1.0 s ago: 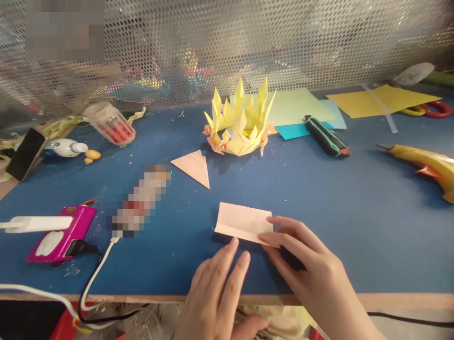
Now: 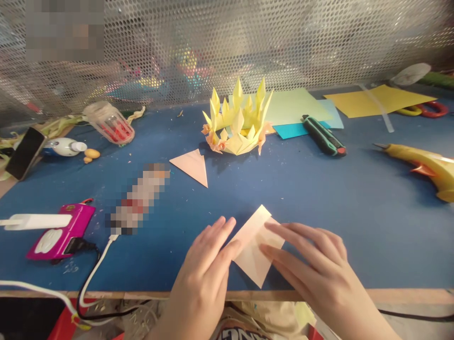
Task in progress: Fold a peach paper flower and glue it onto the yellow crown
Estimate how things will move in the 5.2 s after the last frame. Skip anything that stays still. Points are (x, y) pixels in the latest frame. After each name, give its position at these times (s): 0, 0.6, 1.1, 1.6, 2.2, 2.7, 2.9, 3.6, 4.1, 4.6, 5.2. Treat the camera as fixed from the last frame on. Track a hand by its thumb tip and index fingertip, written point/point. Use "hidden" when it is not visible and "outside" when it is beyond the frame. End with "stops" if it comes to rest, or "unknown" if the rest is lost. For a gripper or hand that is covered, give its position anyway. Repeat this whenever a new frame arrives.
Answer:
peach square origami paper: (257, 246) (252, 245) (249, 246) (249, 237) (249, 235) (249, 237) (250, 237) stops
left hand: (218, 256)/(243, 244) (240, 274)/(243, 245) (228, 268)/(237, 267) (228, 254)/(238, 258) (233, 260)/(245, 249) (250, 295)/(242, 251) (263, 307)/(245, 252) (243, 280)/(247, 251) (247, 286)/(241, 254) (218, 282)/(231, 266) (280, 308)/(263, 243)
right hand: (282, 253)/(267, 251) (267, 264)/(256, 262) (260, 256)/(253, 259) (266, 255)/(257, 255) (257, 239)/(250, 243) (255, 236)/(253, 237) (260, 239)/(259, 236) (265, 240)/(262, 229) (280, 240)/(267, 232) (286, 241)/(267, 233) (275, 244)/(267, 233)

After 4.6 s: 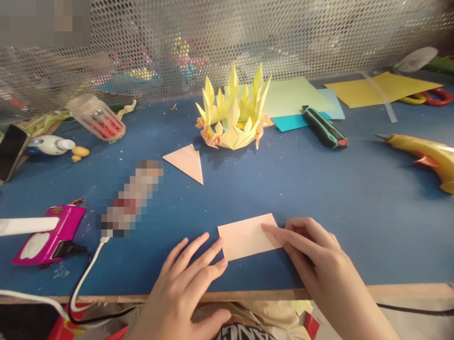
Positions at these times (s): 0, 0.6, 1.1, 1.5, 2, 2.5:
peach square origami paper: (249, 237) (250, 236) (251, 238) (250, 235) (247, 240) (258, 227)
left hand: (214, 284)/(227, 267) (278, 308)/(261, 242) (236, 325)/(232, 265) (203, 244)/(231, 230) (235, 275)/(241, 241) (248, 262)/(250, 241)
right hand: (284, 239)/(265, 230) (273, 243)/(264, 231) (284, 253)/(263, 245) (274, 254)/(252, 247) (269, 240)/(263, 246) (266, 219)/(271, 225)

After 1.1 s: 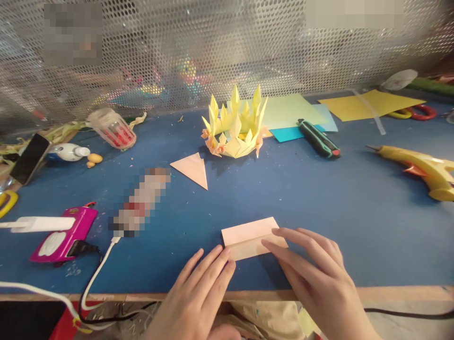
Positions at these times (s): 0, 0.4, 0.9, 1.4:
peach square origami paper: (253, 239) (252, 235) (249, 240) (259, 229)
left hand: (239, 321)/(235, 265) (209, 242)/(234, 230) (238, 273)/(243, 241) (251, 262)/(252, 243)
right hand: (284, 253)/(264, 246) (274, 252)/(254, 247) (270, 240)/(264, 246) (266, 221)/(271, 226)

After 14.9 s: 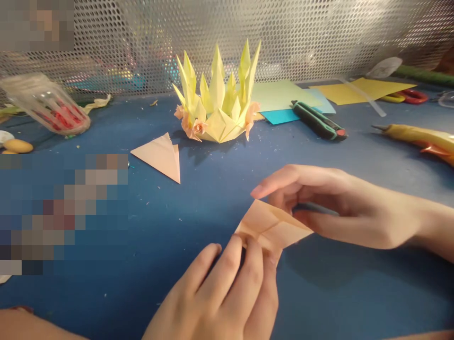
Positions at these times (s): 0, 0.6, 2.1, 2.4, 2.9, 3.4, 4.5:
peach square origami paper: (271, 230) (291, 243) (273, 241) stops
right hand: (287, 224)/(250, 197) (292, 234)/(275, 239) (271, 257)/(285, 252) (275, 259)/(273, 230) (269, 231)/(281, 215) (272, 223)/(279, 222) (305, 278)/(264, 221)

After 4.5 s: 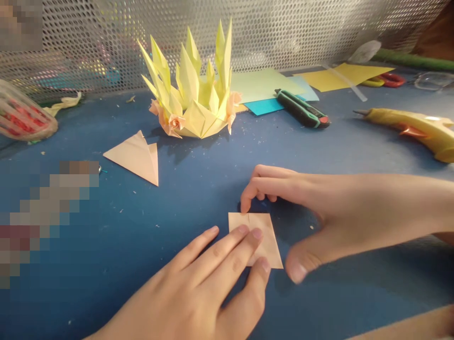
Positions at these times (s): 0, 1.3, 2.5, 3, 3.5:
peach square origami paper: (254, 240) (254, 240) (248, 222) (244, 222) (242, 227)
left hand: (243, 299)/(262, 269) (244, 310)/(263, 268) (226, 282)/(241, 244) (231, 284)/(258, 247) (228, 284)/(254, 249)
right hand: (286, 277)/(246, 218) (273, 229)/(233, 206) (265, 206)/(267, 215) (262, 241)/(258, 208) (257, 227)/(258, 222)

